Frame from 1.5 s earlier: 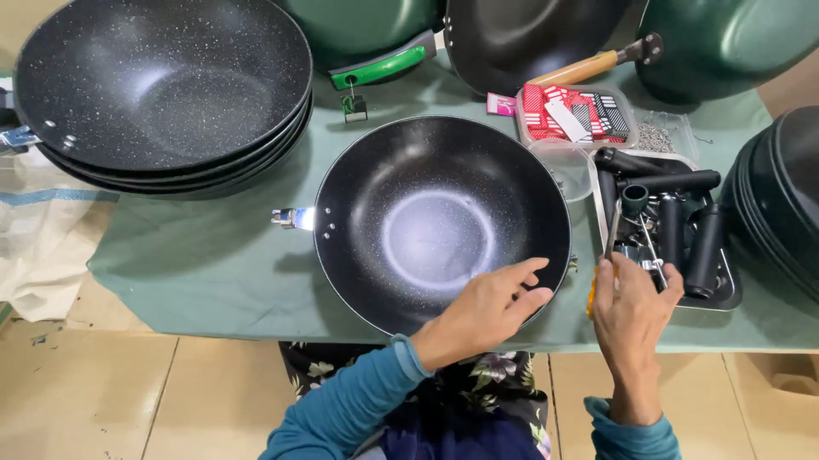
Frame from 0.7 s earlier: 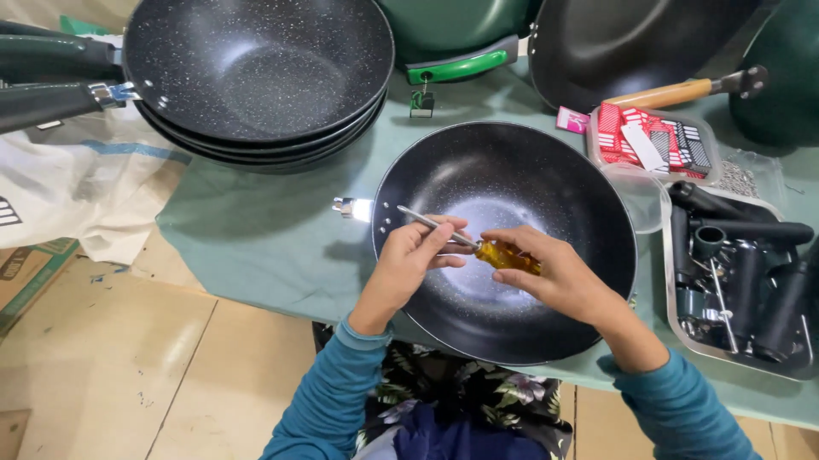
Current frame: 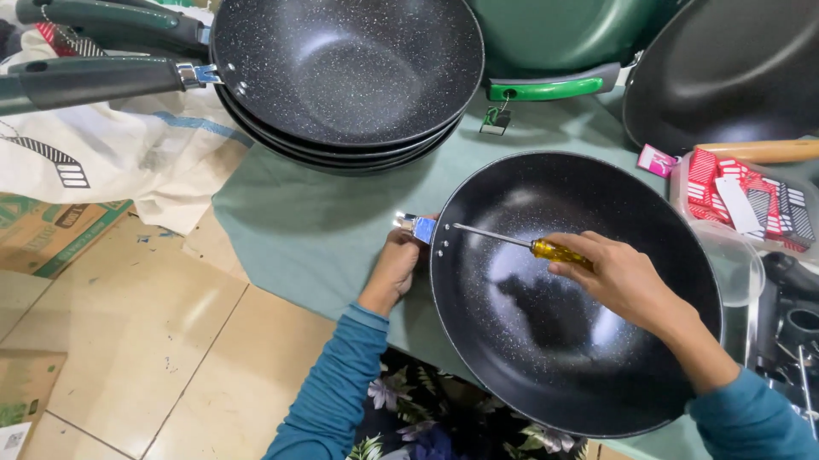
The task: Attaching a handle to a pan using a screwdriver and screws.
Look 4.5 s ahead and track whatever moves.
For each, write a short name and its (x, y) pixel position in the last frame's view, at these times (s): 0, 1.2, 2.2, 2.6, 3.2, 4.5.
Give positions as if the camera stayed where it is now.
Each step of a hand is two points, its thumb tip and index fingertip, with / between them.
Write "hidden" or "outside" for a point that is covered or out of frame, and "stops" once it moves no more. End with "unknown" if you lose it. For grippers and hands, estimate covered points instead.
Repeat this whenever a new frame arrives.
right hand: (552, 266)/(551, 238) (579, 282)/(570, 237) (590, 264)/(591, 235) (592, 270)/(577, 236) (595, 267)/(585, 238) (602, 266)/(602, 231)

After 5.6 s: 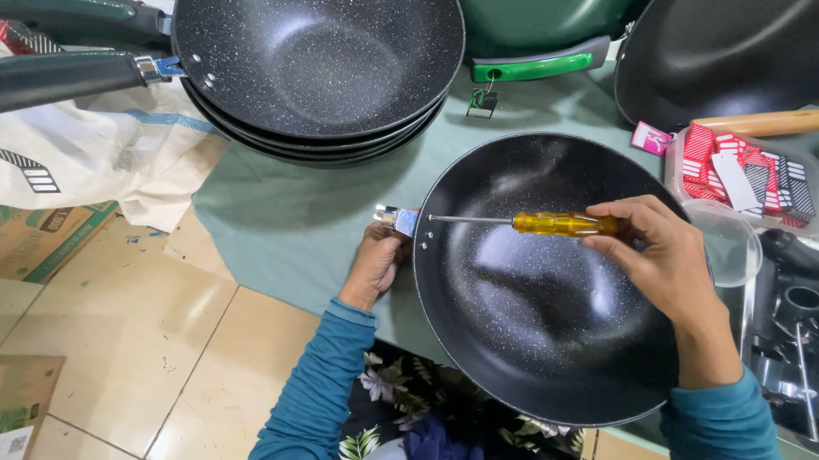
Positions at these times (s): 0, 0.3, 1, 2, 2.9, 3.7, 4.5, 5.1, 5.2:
yellow-handled screwdriver: (521, 222) (522, 221) (522, 221) (519, 228) (522, 238) stops
left hand: (409, 234)/(416, 214) (407, 235)/(413, 220) (408, 230)/(411, 224) (410, 231)/(416, 214) (408, 242)/(414, 236) stops
right hand: (588, 247)/(592, 212) (589, 245)/(590, 210) (589, 245)/(592, 209) (581, 255)/(576, 222) (584, 262)/(580, 229) (587, 273)/(575, 232) (592, 249)/(584, 237) (593, 256)/(595, 236) (595, 252)/(586, 236)

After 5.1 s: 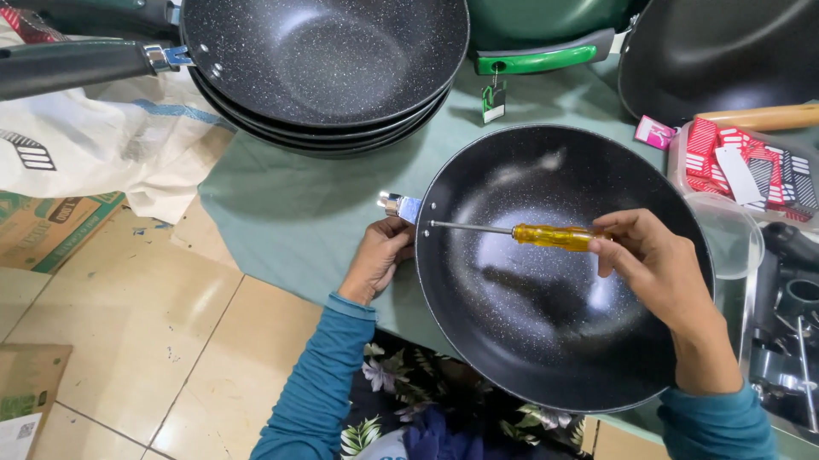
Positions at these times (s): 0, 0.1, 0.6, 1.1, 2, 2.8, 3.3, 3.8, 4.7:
right hand: (596, 249)/(599, 228) (598, 245)/(589, 229) (592, 252)/(586, 228) (587, 256)/(587, 227) (591, 251)/(590, 216) (590, 254)/(587, 220) (590, 253)/(589, 214) (591, 250)/(591, 218) (594, 243)/(589, 222)

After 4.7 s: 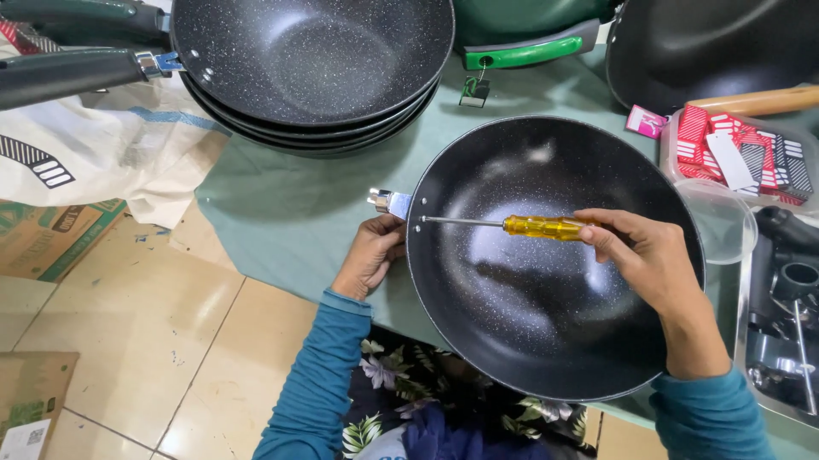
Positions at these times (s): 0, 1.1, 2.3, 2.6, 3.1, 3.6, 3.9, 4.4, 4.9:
right hand: (584, 236)/(579, 215) (582, 239)/(573, 210) (583, 245)/(582, 217) (579, 249)/(578, 219) (578, 246)/(576, 216) (577, 253)/(571, 217) (577, 253)/(570, 218) (576, 246)/(575, 212) (582, 243)/(580, 209)

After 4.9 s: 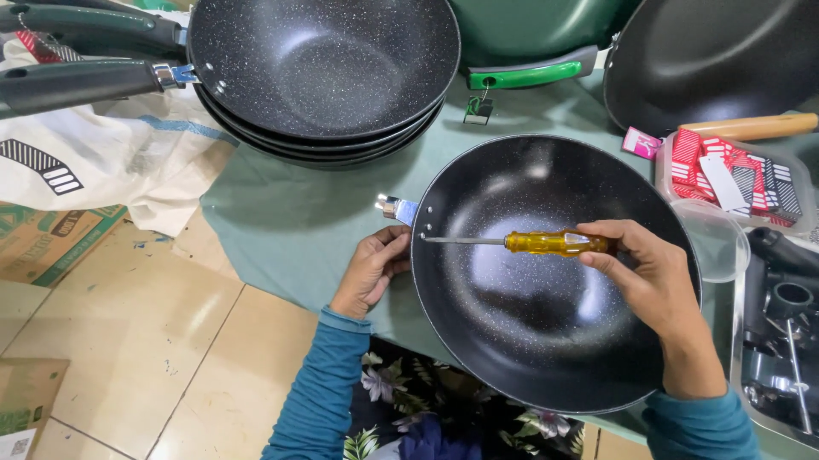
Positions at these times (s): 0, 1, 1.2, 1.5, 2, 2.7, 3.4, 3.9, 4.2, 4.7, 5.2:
yellow-handled screwdriver: (513, 241) (505, 244) (507, 245) (507, 247) (508, 246) (506, 246) (509, 244) (513, 244) (511, 246) (503, 252) (488, 304)
right hand: (585, 262)/(583, 229) (581, 265)/(584, 229) (589, 263)/(585, 226) (590, 254)/(583, 235) (592, 255)/(588, 234) (587, 262)/(583, 232) (584, 262)/(579, 234) (577, 263)/(572, 230) (575, 263)/(569, 233) (573, 261)/(567, 235) (571, 264)/(574, 239)

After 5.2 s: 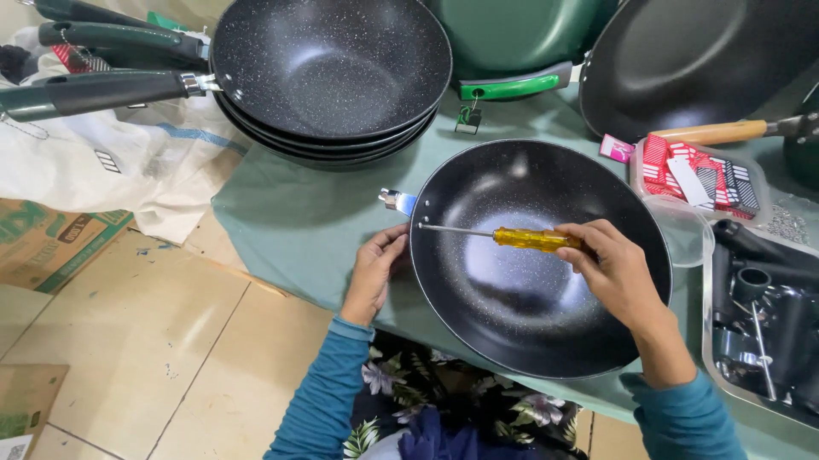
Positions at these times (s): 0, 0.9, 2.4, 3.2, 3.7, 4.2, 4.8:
black speckled wok with metal handle bracket: (540, 258) (547, 259) (547, 270) (517, 265) (535, 231) (535, 213) (535, 213)
yellow-handled screwdriver: (502, 236) (817, 405) outside stops
left hand: (403, 237)/(408, 226) (727, 428)/(730, 393) (503, 368)/(527, 377) (429, 180)/(429, 169) (442, 272)/(437, 239) (449, 213)/(450, 187) (728, 348)/(760, 351)
right hand: (557, 251)/(559, 229) (753, 455)/(781, 449) (703, 284)/(702, 272) (659, 321)/(676, 291) (602, 340)/(600, 300) (656, 344)/(648, 317) (792, 328)/outside

